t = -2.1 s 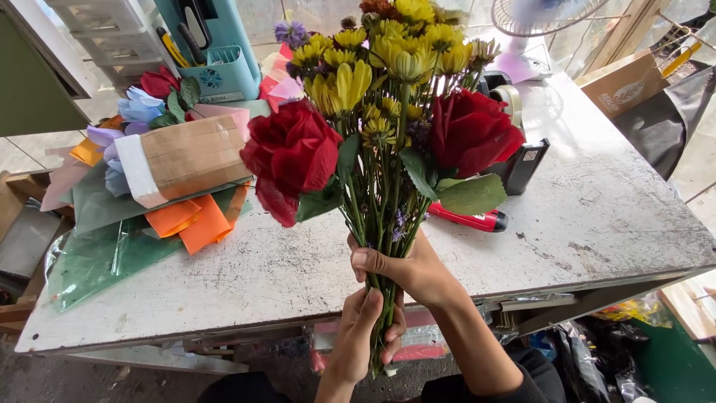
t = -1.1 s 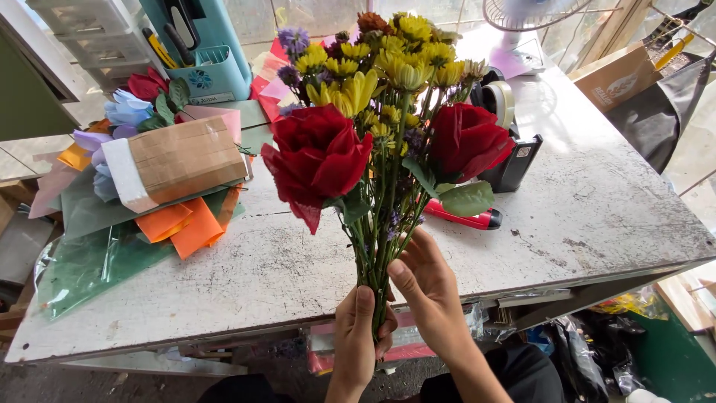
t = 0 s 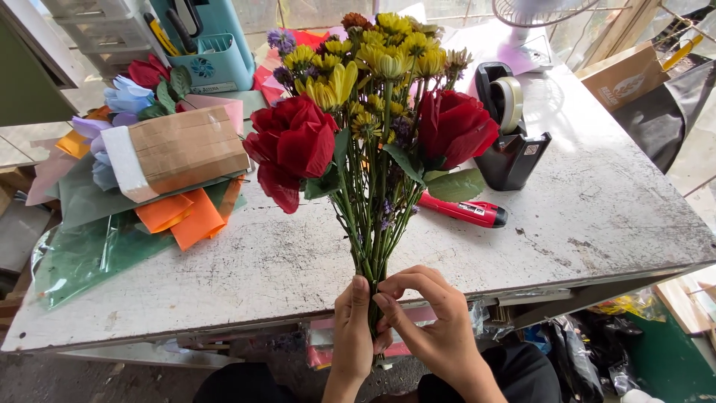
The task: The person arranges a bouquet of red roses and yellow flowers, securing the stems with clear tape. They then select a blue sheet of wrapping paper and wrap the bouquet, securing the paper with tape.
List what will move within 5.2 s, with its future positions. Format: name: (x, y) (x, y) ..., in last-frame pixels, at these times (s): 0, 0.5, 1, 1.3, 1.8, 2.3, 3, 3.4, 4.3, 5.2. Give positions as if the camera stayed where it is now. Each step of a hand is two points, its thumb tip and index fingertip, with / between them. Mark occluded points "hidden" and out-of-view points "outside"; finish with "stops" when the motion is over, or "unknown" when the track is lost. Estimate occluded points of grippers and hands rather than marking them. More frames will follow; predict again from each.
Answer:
bouquet of red roses and yellow flowers: (371, 159) (373, 158) (369, 153) (369, 175) (354, 165) (369, 164) (378, 173) (378, 173) (382, 174) (389, 175)
left hand: (360, 280)/(393, 302) (361, 277)/(390, 299) (358, 273)/(385, 305) (357, 288)/(388, 308) (350, 282)/(386, 301) (359, 284)/(393, 300) (369, 291)/(399, 308) (368, 290)/(397, 307) (372, 289)/(399, 305) (375, 289)/(399, 306)
right hand: (378, 299)/(382, 293) (395, 291)/(390, 291) (402, 285)/(394, 290) (469, 244)/(463, 251) (423, 331)/(427, 339) (435, 342)/(427, 335) (458, 306)/(456, 295) (411, 276)/(409, 255) (394, 244)/(406, 221) (389, 241)/(388, 215)

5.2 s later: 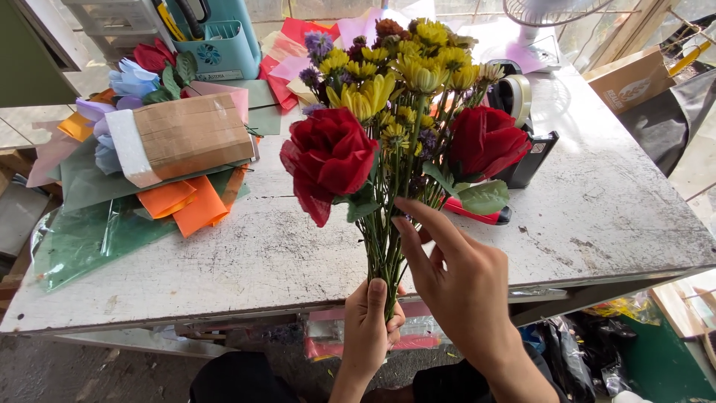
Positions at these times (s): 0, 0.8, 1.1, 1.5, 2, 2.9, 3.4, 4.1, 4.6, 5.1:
left hand: (380, 281)/(403, 299) (382, 280)/(404, 297) (382, 281)/(404, 299) (383, 281)/(405, 298) (377, 276)/(389, 309) (378, 277)/(405, 294) stops
right hand: (399, 231)/(399, 206) (395, 184)/(401, 162) (401, 190)/(401, 171) (404, 179)/(412, 181) (391, 257)/(395, 249) (424, 353)/(423, 343) (391, 240)/(382, 227) (405, 237)/(399, 239) (419, 259)/(422, 254) (432, 349)/(426, 345)

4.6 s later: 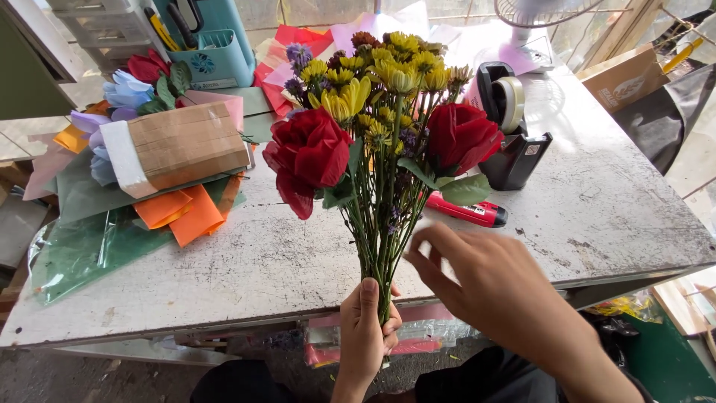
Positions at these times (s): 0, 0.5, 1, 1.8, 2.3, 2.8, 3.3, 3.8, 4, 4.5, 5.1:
bouquet of red roses and yellow flowers: (383, 168) (384, 168) (382, 171) (381, 172) (378, 172) (369, 174) (368, 174) stops
right hand: (415, 263)/(418, 258) (431, 353)/(425, 349) (419, 287)/(413, 275) (405, 249)/(407, 255) (427, 233)/(424, 218) (417, 235)/(413, 220) (424, 223)/(417, 222) (402, 255)/(397, 248) (401, 260)/(398, 251) (396, 285)/(394, 275) (432, 304)/(421, 282)

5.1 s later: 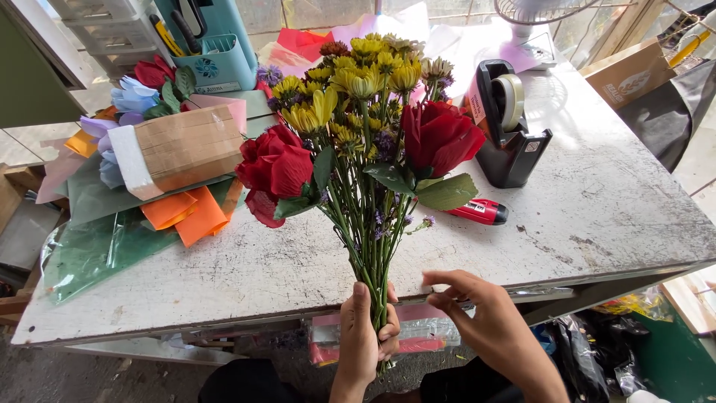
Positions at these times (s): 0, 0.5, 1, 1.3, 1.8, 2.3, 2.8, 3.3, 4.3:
right hand: (431, 303)/(421, 281) (406, 242)/(394, 257) (413, 231)/(411, 228) (423, 225)/(418, 221) (416, 223)/(408, 225) (415, 225)/(410, 228) (424, 221)/(420, 226) (426, 218)/(419, 223) (442, 315)/(431, 284)

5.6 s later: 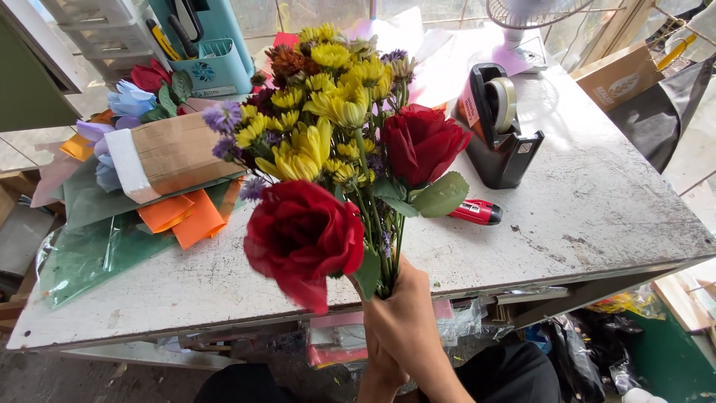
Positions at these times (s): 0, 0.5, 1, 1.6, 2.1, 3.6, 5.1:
bouquet of red roses and yellow flowers: (352, 185) (323, 181) (321, 221) (322, 206) (318, 197) (273, 204) (381, 203)
right hand: (348, 271)/(375, 296) (387, 259)/(405, 243) (415, 234)/(422, 247) (399, 243)/(405, 226) (423, 229)/(424, 219) (482, 218)/(487, 183) (470, 228)/(481, 217)

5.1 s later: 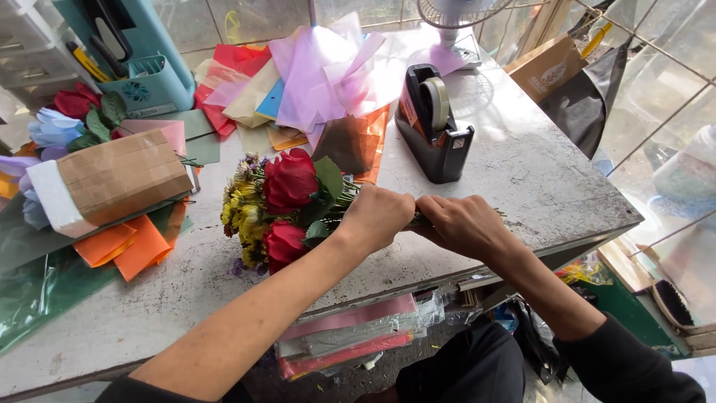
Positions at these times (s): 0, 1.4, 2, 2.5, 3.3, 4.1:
bouquet of red roses and yellow flowers: (330, 210) (376, 198) (375, 195) (374, 191) (371, 186) (367, 179)
strip of clear tape: hidden (449, 116) (460, 101) (483, 153) (487, 166) (471, 179)
left hand: (388, 218)/(395, 211) (428, 194)/(424, 202) (424, 193)/(425, 197) (438, 188)/(429, 194) (440, 192)/(432, 190) (447, 181)/(435, 179)
right hand: (415, 226)/(424, 214) (457, 124)/(462, 133) (464, 99)/(468, 111) (502, 171)/(490, 185) (515, 203)/(500, 213) (488, 232)/(481, 243)

